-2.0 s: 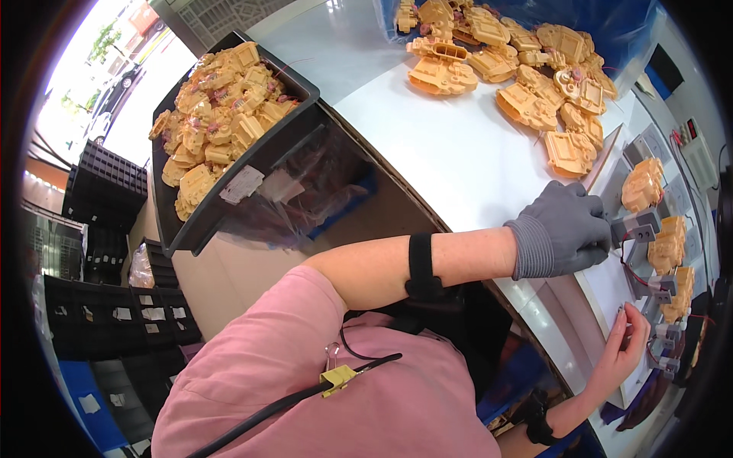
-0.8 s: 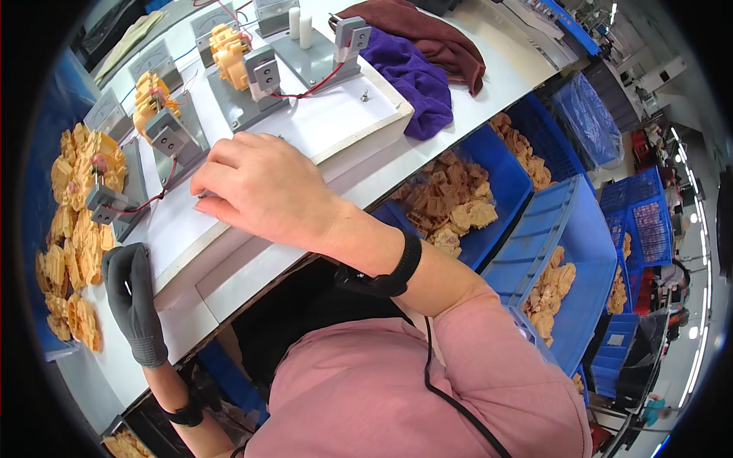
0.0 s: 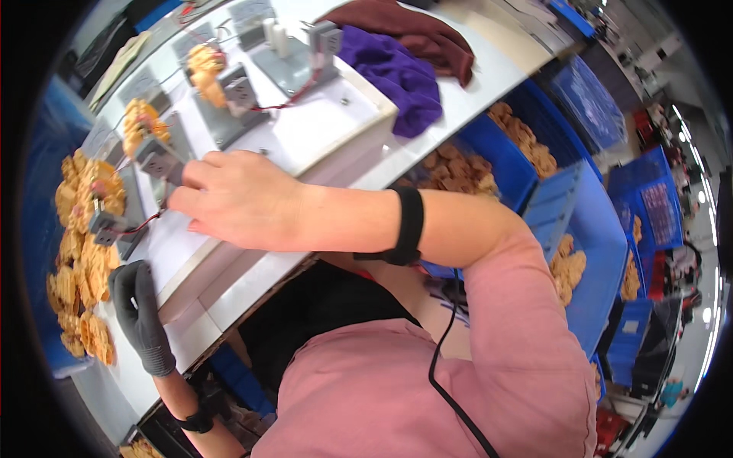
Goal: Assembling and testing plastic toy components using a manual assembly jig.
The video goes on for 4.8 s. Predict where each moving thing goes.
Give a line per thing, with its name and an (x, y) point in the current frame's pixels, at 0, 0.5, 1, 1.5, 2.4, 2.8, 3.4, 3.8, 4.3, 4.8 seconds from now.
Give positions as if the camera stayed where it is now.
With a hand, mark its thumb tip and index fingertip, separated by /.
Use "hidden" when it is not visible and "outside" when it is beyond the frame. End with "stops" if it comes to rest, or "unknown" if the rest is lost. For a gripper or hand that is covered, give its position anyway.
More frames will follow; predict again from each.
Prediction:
left hand: (146, 275)/(146, 269) (167, 272)/(163, 265) (172, 270)/(165, 264) (169, 269)/(163, 263) (166, 264)/(161, 260) stops
right hand: (200, 230)/(195, 209) (217, 216)/(212, 207) (223, 213)/(218, 205) (221, 204)/(219, 197) (298, 139)/(298, 133) (299, 136)/(298, 131) (269, 167)/(258, 144) (227, 204)/(220, 196) (227, 208)/(221, 198) (222, 200)/(224, 194)

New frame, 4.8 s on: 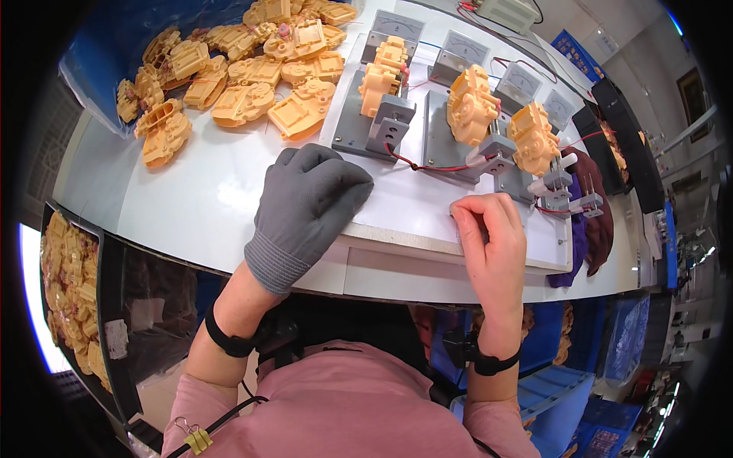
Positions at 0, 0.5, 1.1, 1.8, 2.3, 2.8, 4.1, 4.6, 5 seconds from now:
left hand: (355, 192)/(354, 181) (358, 199)/(355, 185) (347, 205)/(346, 195) (323, 211)/(326, 199) (327, 213)/(331, 198) (328, 210)/(334, 196) (353, 202)/(357, 190) (350, 200)/(353, 190) (351, 205)/(352, 193)
right hand: (457, 212)/(462, 209) (464, 210)/(471, 199) (455, 213)/(464, 203) (443, 224)/(455, 207) (443, 223)/(456, 206) (443, 223)/(455, 211) (453, 220)/(464, 208) stops

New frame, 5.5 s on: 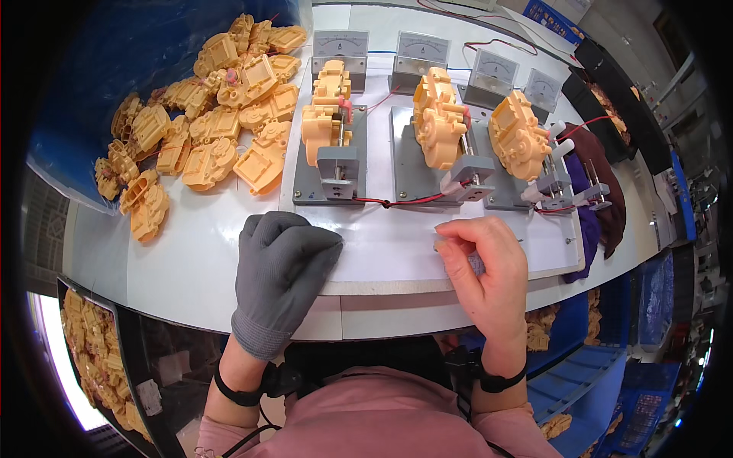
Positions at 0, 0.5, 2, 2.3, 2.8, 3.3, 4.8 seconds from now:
left hand: (328, 254)/(327, 239) (332, 248)/(326, 222) (330, 251)/(328, 241) (330, 250)/(328, 240) (330, 250)/(328, 240) (330, 246)/(327, 238) (336, 245)/(330, 231)
right hand: (436, 245)/(447, 234) (435, 244)/(447, 234) (434, 245)/(446, 234) (433, 245)/(445, 235) (434, 244)/(446, 233) (433, 244)/(445, 233) (372, 249)/(384, 201)

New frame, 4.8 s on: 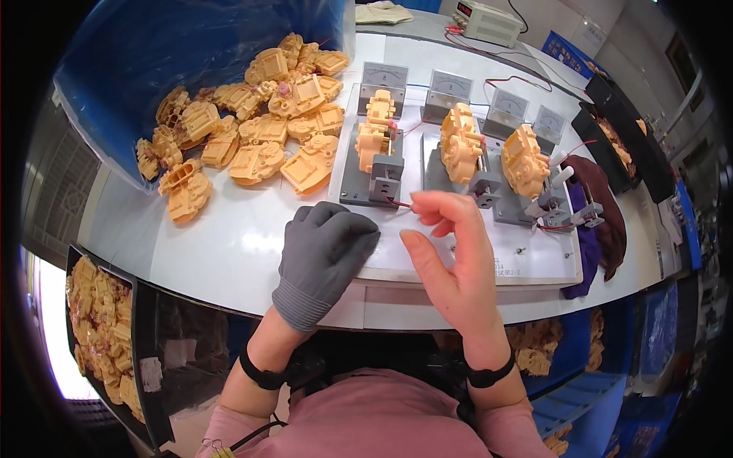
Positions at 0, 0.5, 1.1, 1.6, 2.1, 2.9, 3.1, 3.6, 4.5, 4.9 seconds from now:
right hand: (404, 240)/(417, 202) (394, 225)/(414, 178) (390, 230)/(412, 178) (387, 231)/(405, 178) stops

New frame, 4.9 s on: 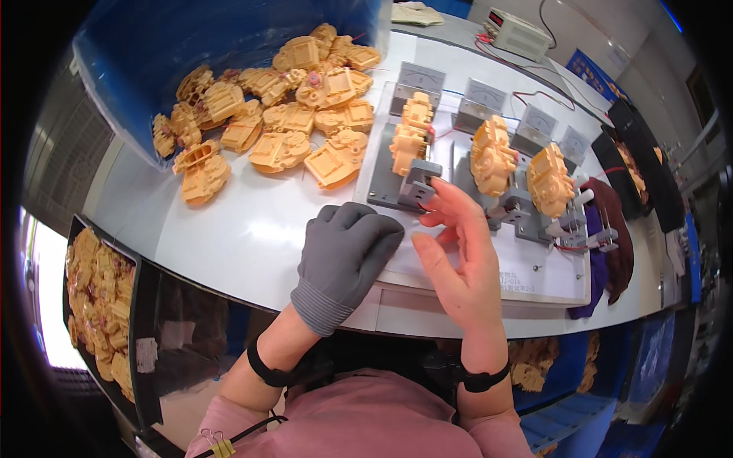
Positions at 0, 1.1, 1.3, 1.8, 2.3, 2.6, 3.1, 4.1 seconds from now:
orange plastic toy gearbox: (411, 133) (411, 133) (411, 133) (411, 133) (411, 133) (389, 143) (263, 67) hidden
left hand: (392, 239)/(390, 228) (405, 249)/(400, 238) (405, 249)/(400, 240) (400, 249)/(396, 231) (366, 141)/(359, 114) (431, 135)/(415, 90) (262, 84)/(254, 43) (277, 165)/(266, 133)
right hand: (412, 241)/(435, 184) (425, 237)/(449, 182) (426, 237)/(448, 182) (422, 235)/(443, 181) (403, 233)/(423, 175) (394, 246)/(403, 192) (426, 230)/(437, 174) (502, 251)/(506, 235)

